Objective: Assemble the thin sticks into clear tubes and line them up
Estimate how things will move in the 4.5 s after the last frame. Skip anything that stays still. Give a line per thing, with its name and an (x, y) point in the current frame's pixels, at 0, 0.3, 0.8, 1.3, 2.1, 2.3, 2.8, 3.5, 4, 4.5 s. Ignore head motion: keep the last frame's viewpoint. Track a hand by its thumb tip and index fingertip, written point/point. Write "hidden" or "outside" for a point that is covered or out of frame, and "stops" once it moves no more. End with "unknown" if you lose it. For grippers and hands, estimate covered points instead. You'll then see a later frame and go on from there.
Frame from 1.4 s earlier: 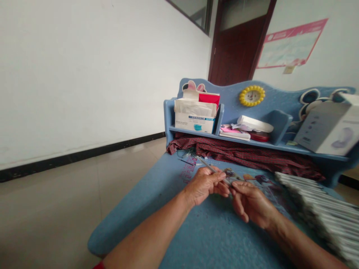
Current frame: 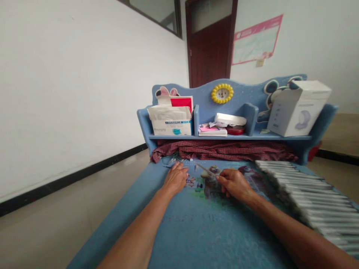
clear plastic pen tube: (210, 173) (209, 173) (206, 175) (197, 180) (202, 174) (200, 175) (200, 177) (197, 175) stops
small clear pen tip cap: hidden hidden (172, 161) (173, 163) (181, 163) (181, 165) (181, 169) (181, 166) (185, 167) (186, 167)
left hand: (187, 175)/(191, 172) (188, 176)/(192, 177) (173, 165)/(171, 161) (169, 163)/(167, 163) (181, 169)/(179, 166) (181, 170)/(182, 167) (180, 172)/(183, 170) (182, 164)/(180, 166) (187, 164)/(183, 168) (189, 163)/(185, 168)
right hand: (215, 177)/(219, 183) (215, 177)/(219, 184) (212, 180)/(216, 187) (208, 187)/(212, 194) (213, 182)/(215, 187) (212, 183)/(216, 188) (213, 185)/(217, 190) (209, 180)/(212, 184) (207, 187)/(208, 194) (207, 188)/(208, 193)

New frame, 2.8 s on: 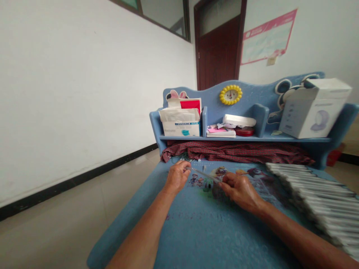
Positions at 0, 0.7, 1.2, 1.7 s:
left hand: (188, 171)/(192, 169) (191, 163)/(189, 165) (196, 162)/(192, 166) (198, 162)/(194, 167)
right hand: (221, 184)/(225, 190) (217, 179)/(220, 184) (215, 186)/(217, 193) (216, 187)/(217, 192)

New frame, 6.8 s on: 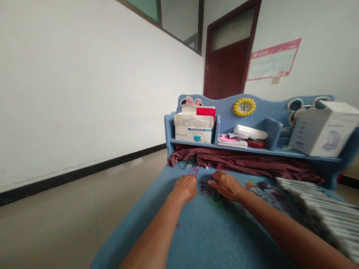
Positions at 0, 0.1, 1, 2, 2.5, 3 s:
right hand: (209, 182)/(213, 183) (206, 181)/(211, 183) (245, 188)/(247, 190) (249, 178)/(247, 167) (253, 182)/(252, 179) (251, 221)/(248, 215)

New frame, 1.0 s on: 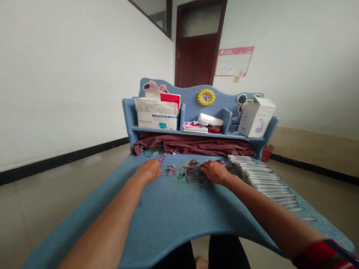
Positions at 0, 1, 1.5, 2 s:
right hand: (203, 168)/(205, 170) (208, 161)/(207, 153) (210, 163)/(210, 162) (204, 191)/(203, 188)

